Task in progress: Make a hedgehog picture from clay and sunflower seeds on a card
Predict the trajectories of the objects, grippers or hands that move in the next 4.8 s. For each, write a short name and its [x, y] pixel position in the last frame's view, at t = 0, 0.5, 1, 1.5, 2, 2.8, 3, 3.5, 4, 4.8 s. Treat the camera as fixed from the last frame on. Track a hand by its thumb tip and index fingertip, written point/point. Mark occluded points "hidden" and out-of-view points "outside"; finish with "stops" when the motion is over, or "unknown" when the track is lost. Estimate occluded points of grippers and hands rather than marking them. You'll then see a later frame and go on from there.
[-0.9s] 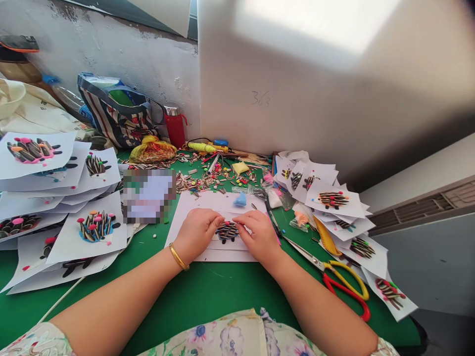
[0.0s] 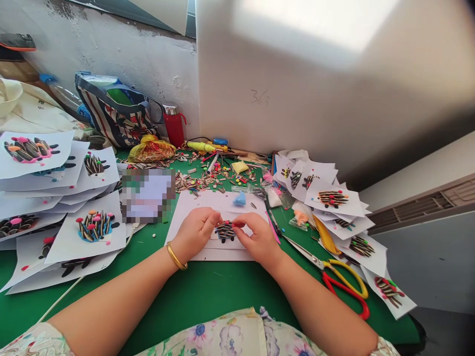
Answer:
small bag of blue clay: [239, 199] [239, 199] [239, 199] [239, 199] [239, 199] [239, 199] [239, 199] [240, 200] [232, 207] [234, 220]
left hand: [220, 213]/[222, 226] [226, 242]/[222, 235] [225, 242]/[221, 236] [225, 241]/[223, 231] [227, 240]/[224, 230] [212, 205]/[212, 212] [213, 205]/[212, 213] [212, 205]/[212, 213] [214, 209]/[215, 206] [220, 218]/[225, 213]
right hand: [235, 228]/[231, 226] [235, 230]/[232, 230] [231, 230]/[230, 230] [230, 230]/[228, 229] [231, 228]/[231, 223] [281, 203]/[278, 191] [279, 204]/[276, 198] [239, 198]/[247, 197] [236, 212]/[231, 201] [237, 226]/[230, 216]

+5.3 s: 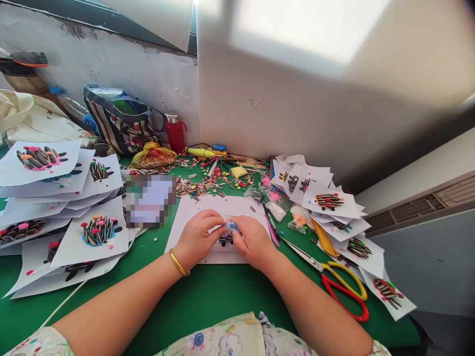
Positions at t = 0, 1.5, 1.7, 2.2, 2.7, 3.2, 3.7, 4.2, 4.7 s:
small bag of blue clay: [232, 225] [246, 208] stops
small piece of blue clay: hidden [220, 215] [221, 214] [222, 216] [221, 221] [222, 220] [224, 222] stops
left hand: [226, 227]/[228, 225] [223, 219]/[221, 217] [223, 218]/[225, 221] [226, 223]/[226, 217] [229, 225]/[224, 228] [227, 224]/[228, 221] [227, 226]/[230, 224] [228, 228]/[225, 231] [228, 227]/[229, 227]
right hand: [234, 232]/[227, 224] [248, 213]/[246, 202] [249, 213]/[244, 201] [235, 234]/[221, 216] [237, 234]/[222, 218] [240, 231]/[226, 219] stops

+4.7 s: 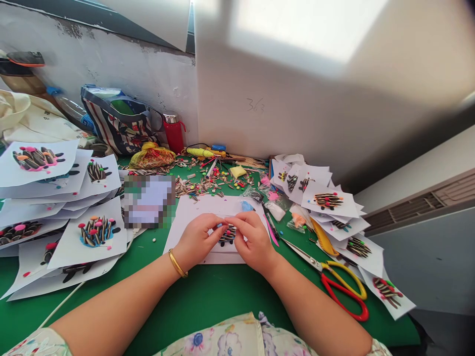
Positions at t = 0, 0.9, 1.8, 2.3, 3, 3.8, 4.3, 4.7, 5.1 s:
small piece of blue clay: [220, 224] hidden hidden hidden [229, 239] [225, 238] [226, 239] stops
left hand: [227, 228]/[228, 227] [227, 231]/[220, 243] [224, 242]/[221, 239] [223, 239]/[220, 239] [223, 239]/[219, 239] [222, 238]/[219, 239] [222, 238]/[219, 238] [223, 238]/[218, 238] [227, 230]/[221, 237]
right hand: [239, 232]/[225, 219] [227, 237]/[221, 227] [229, 245]/[231, 238] [226, 243]/[228, 239] [229, 242]/[229, 239] [226, 242]/[229, 239] [228, 239]/[227, 238] [229, 239]/[228, 235] [297, 218]/[287, 211]

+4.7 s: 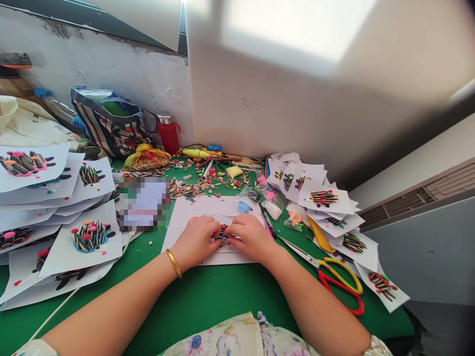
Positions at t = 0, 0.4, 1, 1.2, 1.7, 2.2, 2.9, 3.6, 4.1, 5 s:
small bag of orange clay: [295, 219] [293, 219] [290, 221] [266, 209] [225, 233] [227, 228] [232, 228] stops
left hand: [220, 239]/[216, 239] [223, 230]/[218, 238] [205, 209]/[206, 200] [214, 216]/[213, 223] [220, 221]/[220, 228] [219, 223]/[216, 219] [216, 226]/[224, 226] [225, 232]/[229, 225] [223, 229]/[222, 224] [222, 229]/[223, 230]
right hand: [226, 239]/[226, 236] [294, 216]/[284, 210] [293, 217]/[294, 220] [270, 205]/[265, 208] [217, 245]/[221, 222] [225, 238]/[224, 222] [228, 240]/[230, 219] [232, 233]/[233, 226] [233, 235]/[230, 230] [237, 230]/[235, 226]

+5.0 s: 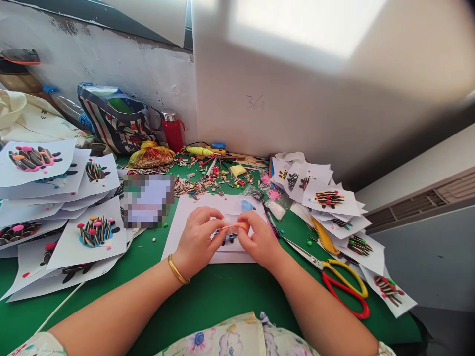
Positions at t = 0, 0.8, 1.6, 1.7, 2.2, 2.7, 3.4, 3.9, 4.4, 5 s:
small bag of orange clay: [238, 227] [241, 223] [243, 220] [257, 210] [282, 221] stops
small piece of orange clay: hidden [218, 217] [219, 217] [217, 213] [220, 217] [222, 220] [224, 218] [225, 221] [226, 224] [226, 229]
left hand: [226, 228]/[226, 229] [223, 218]/[218, 217] [222, 218]/[221, 220] [220, 215]/[219, 217] [223, 218]/[221, 218] [222, 216]/[224, 220] [225, 218]/[228, 214] [229, 222]/[231, 222] [229, 224]/[231, 228] [232, 231]/[226, 230]
right hand: [241, 229]/[238, 225] [241, 227]/[240, 222] [244, 223]/[243, 218] [257, 213]/[256, 207] [251, 217]/[245, 208] [239, 226]/[232, 213] [237, 229]/[230, 216] [239, 230]/[231, 218] stops

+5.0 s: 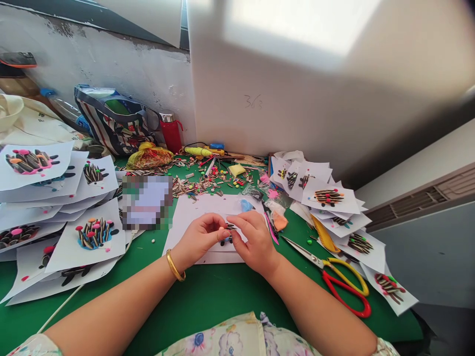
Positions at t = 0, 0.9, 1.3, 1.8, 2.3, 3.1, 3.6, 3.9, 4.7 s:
small piece of orange clay: [225, 229] [225, 223] [227, 224] [227, 223] [226, 228] [223, 226] [242, 217] [238, 222] [232, 225]
left hand: [231, 231]/[225, 230] [225, 221]/[229, 228] [230, 226]/[232, 224] [229, 225]/[231, 225] [231, 231]/[232, 225] [226, 223]/[223, 238] [217, 213]/[221, 220] [217, 217]/[222, 215] [217, 222]/[225, 220]
right hand: [236, 232]/[228, 220] [239, 231]/[227, 219] [239, 231]/[226, 219] [239, 232]/[226, 219] [239, 232]/[226, 219] [229, 238]/[223, 224] [244, 219]/[241, 216] [238, 225]/[236, 225] [234, 225]/[232, 226]

